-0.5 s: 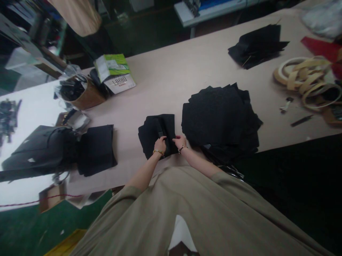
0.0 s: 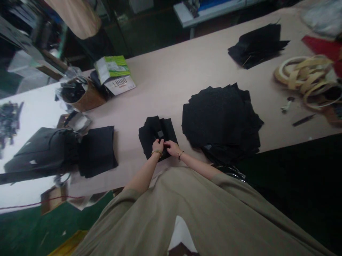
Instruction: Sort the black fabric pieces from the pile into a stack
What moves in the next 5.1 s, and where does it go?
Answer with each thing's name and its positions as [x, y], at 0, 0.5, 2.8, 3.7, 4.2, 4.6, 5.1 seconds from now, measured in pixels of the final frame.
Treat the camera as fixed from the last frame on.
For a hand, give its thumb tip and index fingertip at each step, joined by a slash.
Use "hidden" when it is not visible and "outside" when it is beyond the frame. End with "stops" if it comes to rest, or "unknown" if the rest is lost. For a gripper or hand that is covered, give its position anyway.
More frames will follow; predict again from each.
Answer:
bunch of black fabric pieces: [157, 137] [155, 136] [101, 146] [104, 149] stops
bunch of black fabric pieces: hidden hidden hidden [220, 121] [218, 123] [221, 119] [222, 101]
right hand: [167, 147]/[164, 142] [174, 142]/[175, 138] [188, 145]/[188, 142] [234, 137]/[231, 134] [245, 130]/[244, 130] [240, 132]/[236, 130] [247, 109]/[247, 109]

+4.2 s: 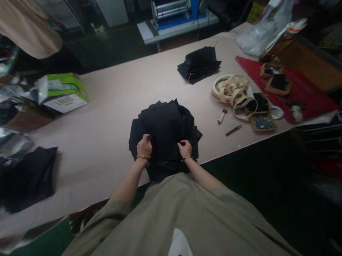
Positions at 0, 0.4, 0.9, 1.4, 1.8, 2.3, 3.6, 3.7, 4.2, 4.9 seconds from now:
bunch of black fabric pieces: [151, 139] [153, 134] [152, 115] [154, 122] [156, 127] [157, 128] stops
left hand: [150, 140]/[151, 137] [161, 141]/[161, 142] [161, 122]/[164, 121] unknown
right hand: [178, 143]/[180, 142] [168, 147]/[165, 144] [180, 123]/[181, 123] [176, 127]/[176, 123] [179, 129]/[179, 127] [176, 131]/[176, 127] [176, 129]/[176, 126] [173, 132]/[171, 130] [180, 130]/[180, 127] [181, 131]/[180, 127]

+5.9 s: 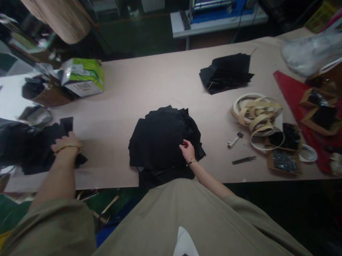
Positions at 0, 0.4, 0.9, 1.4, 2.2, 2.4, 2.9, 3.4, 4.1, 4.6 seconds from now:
bunch of black fabric pieces: [65, 144] [73, 154] stops
bunch of black fabric pieces: hidden [161, 139] [164, 138] [159, 136] [153, 139] [153, 139] [152, 137] [154, 139] stops
left hand: [86, 144]/[76, 133] [173, 144]/[171, 142] [178, 138]/[176, 138] [146, 130]/[143, 125] [167, 136]/[163, 134] [166, 137]/[160, 135] [156, 138]/[155, 133] [164, 142]/[165, 139] [167, 143]/[168, 142] [163, 143]/[161, 141]
right hand: [180, 145]/[183, 140] [171, 144]/[167, 143] [180, 144]/[179, 141] [175, 146]/[175, 140] [171, 143]/[171, 143] [164, 148]/[163, 147] [176, 147]/[178, 142] [169, 147]/[170, 147] [174, 147]/[177, 144] [167, 151]/[166, 150]

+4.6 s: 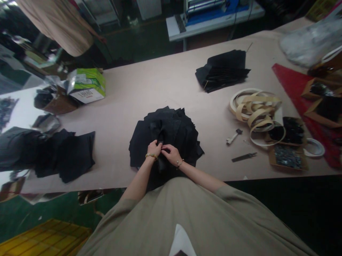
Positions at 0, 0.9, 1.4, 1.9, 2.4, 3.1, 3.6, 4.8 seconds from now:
bunch of black fabric pieces: [150, 140] [151, 140] [152, 140] [152, 139] [151, 140] [150, 140] [87, 139] [70, 157]
left hand: [160, 143]/[159, 141] [165, 141]/[163, 140] [164, 141]/[166, 140] [165, 142]/[166, 140] [159, 141]/[158, 139] [162, 141]/[160, 138] [74, 140]/[70, 136] unknown
right hand: [164, 150]/[163, 149] [169, 147]/[164, 145] [171, 145]/[173, 143] [171, 146]/[174, 143] [166, 147]/[167, 144] [164, 145]/[166, 143] [167, 145]/[171, 139] [121, 169]/[120, 163]

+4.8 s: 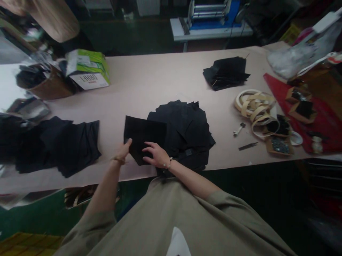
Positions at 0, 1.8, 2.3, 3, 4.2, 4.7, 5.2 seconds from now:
bunch of black fabric pieces: [144, 139] [114, 138] [146, 129] hidden [81, 145] stops
right hand: [147, 156]/[145, 150] [162, 127]/[164, 127] [153, 141]/[150, 139] [179, 132]/[185, 128] [181, 137]/[182, 135] [177, 142]/[177, 138] [179, 139]/[182, 135]

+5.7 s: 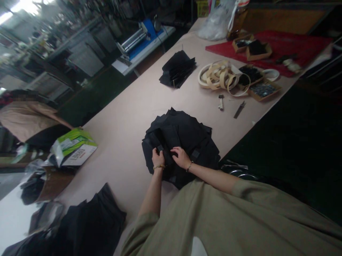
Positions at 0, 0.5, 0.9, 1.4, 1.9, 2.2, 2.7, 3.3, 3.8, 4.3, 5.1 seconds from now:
bunch of black fabric pieces: [159, 147] [134, 155] [157, 155] [158, 152] [159, 152] [159, 151] [159, 150] [157, 152] [158, 150] stops
left hand: [161, 150]/[158, 147] [133, 161]/[133, 156] [165, 156]/[165, 155] [165, 159]/[162, 151] [166, 158]/[169, 155] [168, 153]/[170, 155] [167, 155]/[166, 150] [167, 154]/[167, 154] [163, 158]/[164, 153] [164, 157]/[166, 155] [165, 156]/[161, 149]
right hand: [174, 156]/[170, 151] [178, 156]/[178, 151] [171, 161]/[170, 158] [180, 154]/[181, 150] [176, 155]/[176, 151] [174, 157]/[173, 154] [173, 162]/[171, 156] [173, 161]/[172, 158] [179, 153]/[181, 149] [176, 154]/[177, 154] [174, 155]/[173, 152]

